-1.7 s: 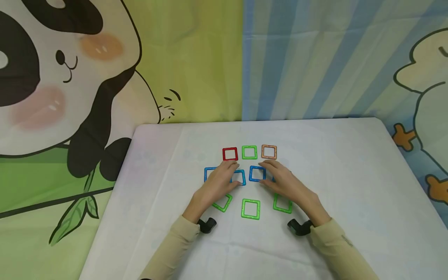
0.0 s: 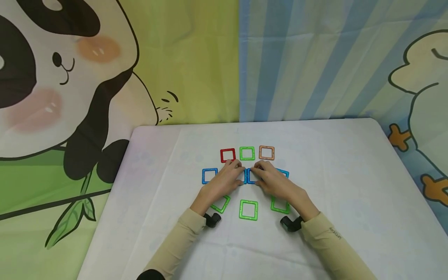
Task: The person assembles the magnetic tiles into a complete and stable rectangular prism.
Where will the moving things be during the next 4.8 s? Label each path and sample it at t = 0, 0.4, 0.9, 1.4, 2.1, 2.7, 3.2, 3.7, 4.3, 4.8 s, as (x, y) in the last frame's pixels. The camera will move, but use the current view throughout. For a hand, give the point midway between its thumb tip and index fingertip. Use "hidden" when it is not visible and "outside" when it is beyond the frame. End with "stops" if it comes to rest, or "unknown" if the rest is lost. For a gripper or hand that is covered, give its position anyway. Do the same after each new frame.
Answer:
blue square magnetic tile with reddish back: (210, 176) (210, 176) (211, 175) (211, 176) (213, 173) (219, 173) (225, 171) (228, 171) stops
left hand: (243, 176) (237, 175) (212, 174) (212, 174) (212, 173) (218, 174) (228, 172) (230, 170) (231, 170) (231, 165)

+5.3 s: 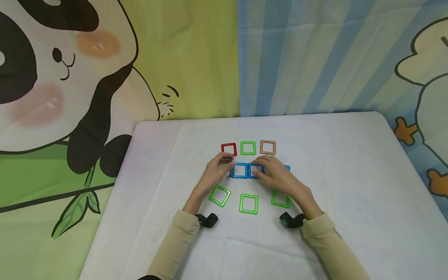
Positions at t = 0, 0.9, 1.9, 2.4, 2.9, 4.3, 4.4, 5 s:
green square magnetic tile: (249, 204) (249, 204) (248, 204) (247, 203) (248, 201) (242, 184) (242, 184) (238, 179)
right hand: (251, 169) (246, 196) (243, 205) (239, 198) (242, 195) (237, 184) (236, 183) (232, 178)

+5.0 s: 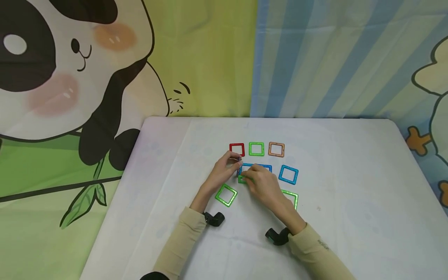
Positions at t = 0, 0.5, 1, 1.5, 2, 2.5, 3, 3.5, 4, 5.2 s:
green square magnetic tile: (289, 201) (289, 201) (289, 201) (289, 201) (289, 201) (289, 201) (289, 201) (288, 201) (288, 201) (284, 193)
right hand: (240, 178) (240, 176) (245, 174) (257, 179) (269, 185) (286, 189) (290, 194) (290, 195) (289, 194) (283, 187)

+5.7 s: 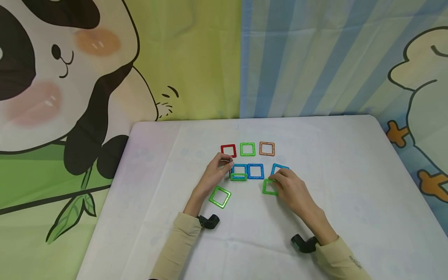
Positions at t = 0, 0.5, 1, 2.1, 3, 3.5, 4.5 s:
green square magnetic tile: (272, 187) (265, 182) (261, 179) (256, 177) stops
right hand: (270, 183) (264, 180) (259, 176) (254, 176) (265, 177) (273, 175) (276, 171)

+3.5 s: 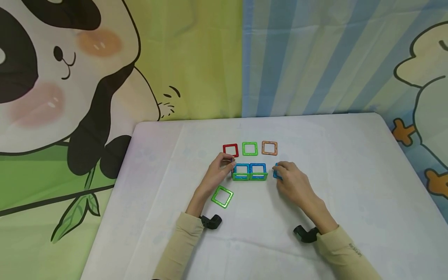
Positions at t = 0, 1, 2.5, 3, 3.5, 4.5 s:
light blue square magnetic tile: (282, 172) (281, 171) (277, 169) (273, 168) (270, 168) (268, 168)
right hand: (276, 175) (278, 171) (274, 168) (271, 168) (268, 169) (266, 169)

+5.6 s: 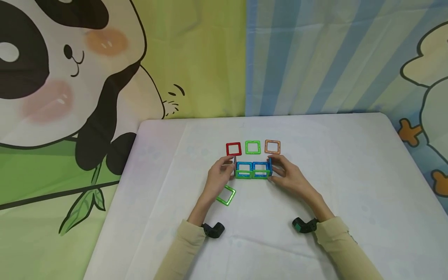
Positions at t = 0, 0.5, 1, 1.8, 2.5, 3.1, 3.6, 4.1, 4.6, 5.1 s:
blue square magnetic tile: (261, 169) (261, 171) (258, 179) (249, 185) (244, 186) stops
blue square magnetic tile with reddish back: (235, 166) (236, 165) (239, 161) (243, 159) stops
light blue square magnetic tile: (270, 166) (269, 171) (266, 183) (251, 194) (244, 195) stops
green square magnetic tile: (244, 175) (243, 175) (241, 173) (237, 172) stops
green square magnetic tile: (262, 174) (260, 178) (254, 183) (240, 186) (235, 185) stops
right hand: (268, 168) (268, 173) (267, 185) (256, 198) (252, 197) (262, 174) (272, 157) (272, 148) stops

